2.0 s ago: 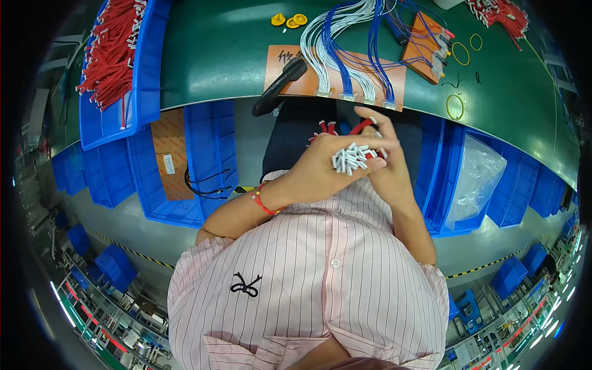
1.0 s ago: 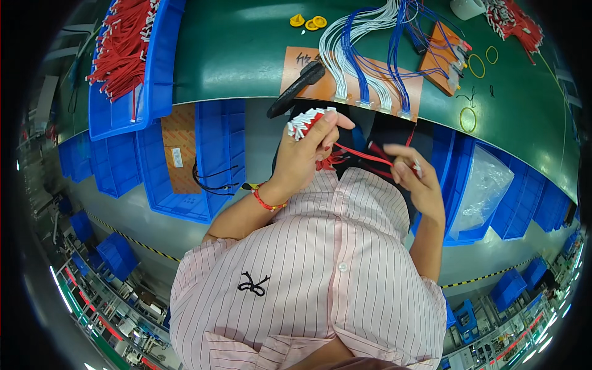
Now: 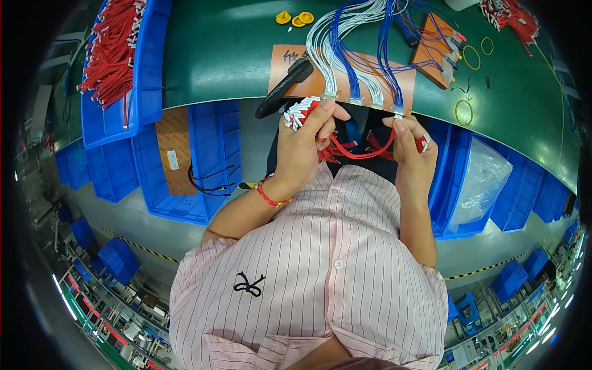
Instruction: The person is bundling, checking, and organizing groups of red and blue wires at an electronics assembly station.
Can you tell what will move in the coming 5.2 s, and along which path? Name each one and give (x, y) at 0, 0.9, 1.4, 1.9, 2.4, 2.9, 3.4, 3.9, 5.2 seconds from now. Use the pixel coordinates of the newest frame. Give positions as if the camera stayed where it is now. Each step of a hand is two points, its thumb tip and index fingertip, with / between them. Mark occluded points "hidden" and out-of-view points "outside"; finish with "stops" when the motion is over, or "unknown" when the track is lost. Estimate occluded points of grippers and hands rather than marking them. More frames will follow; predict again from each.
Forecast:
bunch of red wires with white connectors: (307, 117) (316, 128) (320, 138) (337, 149) (304, 123) (302, 120) (300, 117) (307, 138) (326, 141)
red wire with white connectors: hidden hidden hidden (377, 149) (377, 149) (355, 161) (359, 163) (359, 163) hidden
left hand: (329, 101)/(344, 118) (328, 99)/(350, 117) (351, 137)/(357, 149) (364, 146)/(371, 142) (327, 109)/(336, 117) (323, 104)/(336, 108) (323, 101)/(338, 104) (318, 104)/(338, 109) (357, 139)/(359, 140)
right hand: (398, 121)/(387, 122) (408, 126)/(394, 120) (388, 136)/(380, 128) (367, 150)/(378, 119) (430, 157)/(418, 150) (390, 131)/(379, 130) (399, 118)/(385, 120) (404, 117)/(385, 116) (370, 157)/(364, 126)

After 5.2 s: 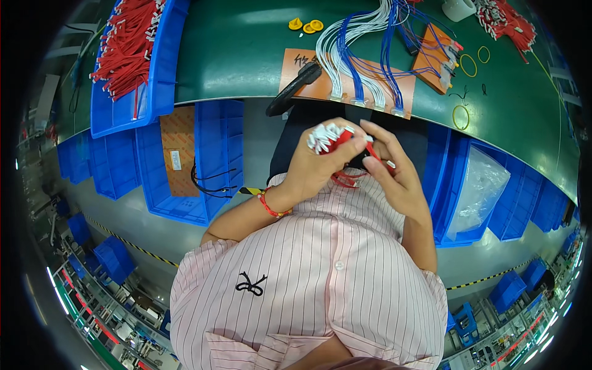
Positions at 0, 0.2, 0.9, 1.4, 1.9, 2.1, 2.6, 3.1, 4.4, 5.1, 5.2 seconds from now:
bunch of red wires with white connectors: (331, 142) (312, 138) (307, 122) (305, 118) (304, 124) (303, 125) (315, 120) (340, 153) (303, 125) stops
red wire with white connectors: (372, 151) (360, 141) (362, 152) (359, 163) (359, 162) (360, 166) (365, 165) hidden hidden hidden hidden
red wire with white connectors: hidden hidden hidden hidden hidden hidden hidden (402, 166) (343, 151) (353, 162) (353, 162)
left hand: (360, 139)/(361, 141) (320, 113)/(326, 115) (332, 109)/(340, 114) (330, 106)/(341, 110) (322, 109)/(340, 112) (323, 111)/(341, 114) (337, 104)/(352, 118) (372, 164)/(378, 157) (315, 105)/(328, 107) (326, 114)/(338, 121) (326, 114)/(338, 121)
right hand: (371, 158)/(367, 129) (393, 158)/(379, 150) (394, 145)/(382, 137) (397, 123)/(383, 125) (400, 122)/(386, 124) (403, 121)/(386, 122) (399, 125)/(383, 122) (375, 163)/(386, 118) (377, 122)/(366, 118) (393, 126)/(380, 126) (393, 126)/(380, 125)

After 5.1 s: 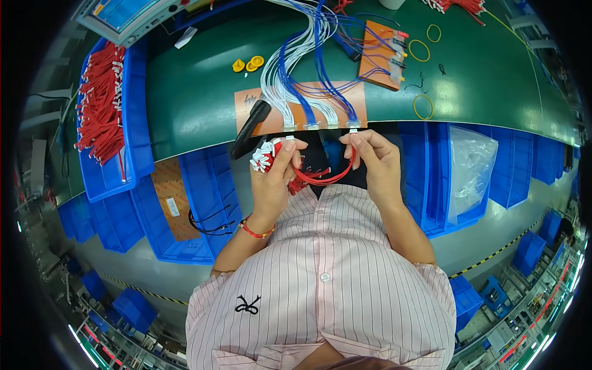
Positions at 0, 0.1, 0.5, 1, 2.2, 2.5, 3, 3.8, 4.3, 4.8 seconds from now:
bunch of red wires with white connectors: (270, 159) (270, 159) (271, 158) (272, 153) (280, 148) (269, 169) (35, 159) hidden hidden hidden
red wire with white connectors: (324, 181) (324, 181) (328, 182) (329, 177) (335, 177) (331, 194) hidden hidden hidden hidden
left hand: (288, 142)/(302, 145) (287, 142)/(301, 145) (289, 142)/(305, 146) (291, 137)/(304, 141) (294, 128)/(312, 135) (286, 154)/(300, 173) (41, 122)/(44, 123) (113, 143)/(105, 123) (161, 144)/(158, 118) (186, 169)/(186, 145)
right hand: (355, 137)/(343, 139) (355, 136)/(343, 138) (359, 133)/(346, 138) (363, 130)/(346, 133) (366, 130)/(345, 137) (358, 151)/(345, 160) (390, 136)/(380, 131) (456, 0)/outside (450, 10)/outside (454, 24)/(458, 6)

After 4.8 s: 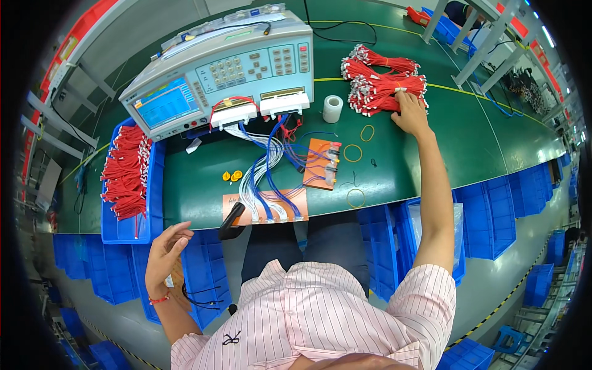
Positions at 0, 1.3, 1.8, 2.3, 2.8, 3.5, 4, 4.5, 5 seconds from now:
thick bundle of red wires: (390, 91) (438, 186) (326, 295) (309, 259) (304, 254) (320, 248) (310, 272) (296, 262) (295, 258)
black rubber band: hidden hidden hidden (322, 245) (316, 247) (354, 216) (376, 196) hidden hidden
left hand: (187, 239)/(189, 224) (273, 265)/(284, 256) (288, 255)/(301, 252) (333, 272)/(334, 261) (331, 261)/(334, 245) (332, 255)/(325, 243) (305, 274)/(312, 265) (292, 262)/(294, 255) (287, 253)/(295, 238)
right hand: (395, 113)/(396, 95) (445, 192)/(440, 178) (355, 294)/(339, 278) (338, 257)/(340, 251) (329, 257)/(330, 253) (355, 225)/(356, 221) (382, 198)/(379, 195) (309, 268)/(302, 238) (321, 252)/(316, 246)

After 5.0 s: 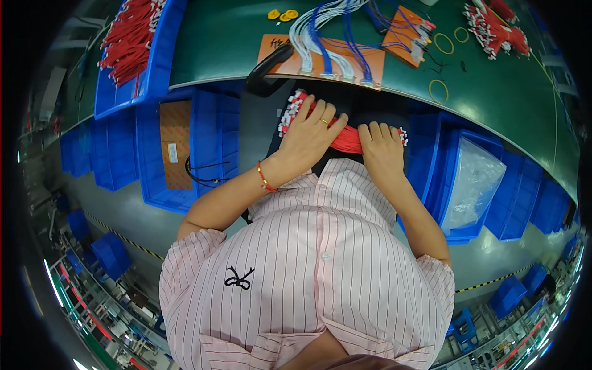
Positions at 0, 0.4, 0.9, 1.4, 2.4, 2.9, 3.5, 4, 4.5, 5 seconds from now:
thick bundle of red wires: (344, 139) (332, 142) (323, 143) (319, 145) (318, 124) stops
red wire with white connectors: hidden hidden hidden hidden (324, 120) (316, 110) (336, 142) (334, 138) (337, 142) (339, 137)
left hand: (328, 132)/(343, 115) (327, 163)/(341, 129) (259, 122)/(265, 111) (286, 131)/(287, 120) (308, 108)/(328, 105) (305, 100)/(321, 107) (307, 86)/(319, 97) (300, 85)/(317, 90) (290, 92)/(307, 96) (308, 81)/(332, 98)
right hand: (368, 143)/(366, 133) (343, 161)/(344, 124) (339, 166)/(331, 142) (332, 156)/(338, 136) (338, 118)/(337, 124) (336, 118)/(331, 114) (377, 116)/(365, 114) (369, 100)/(355, 104) (375, 98)/(356, 104) (354, 121)/(348, 116)

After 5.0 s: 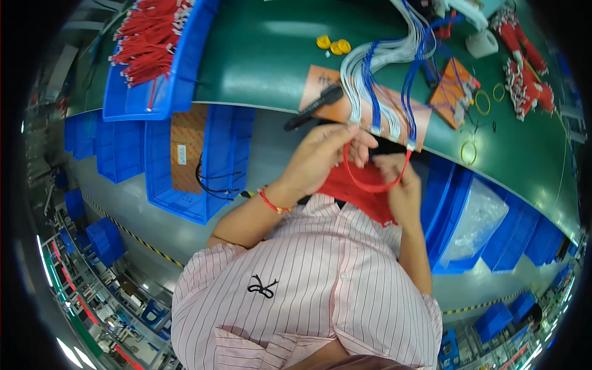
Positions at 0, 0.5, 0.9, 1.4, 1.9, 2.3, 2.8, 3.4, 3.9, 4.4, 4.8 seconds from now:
red wire with white connectors: (374, 189) (377, 196) (327, 161) (356, 169) (328, 136) (323, 135) (325, 128) (329, 133) (325, 130) (323, 125) (333, 128)
red wire with white connectors: hidden hidden (374, 155) (374, 170) (380, 164) (381, 165) (368, 175) (370, 181) (367, 176) (365, 182) (368, 182)
left hand: (352, 125)/(371, 145) (358, 143)/(365, 175) (345, 163)/(358, 171) (370, 171)/(386, 162) (345, 133)/(354, 144) (350, 130)/(356, 137) (347, 126)/(357, 133) (346, 128)/(358, 139) (344, 126)/(357, 135) (343, 121)/(360, 136) (350, 123)/(366, 142)
right hand: (385, 166)/(379, 159) (357, 162)/(358, 153) (377, 159)/(370, 159) (381, 166)/(372, 169) (405, 175)/(401, 170) (418, 182)/(412, 172) (408, 153)/(397, 149) (414, 152)/(398, 150) (411, 153)/(395, 152) (415, 151)/(397, 146) (398, 154)/(383, 150)

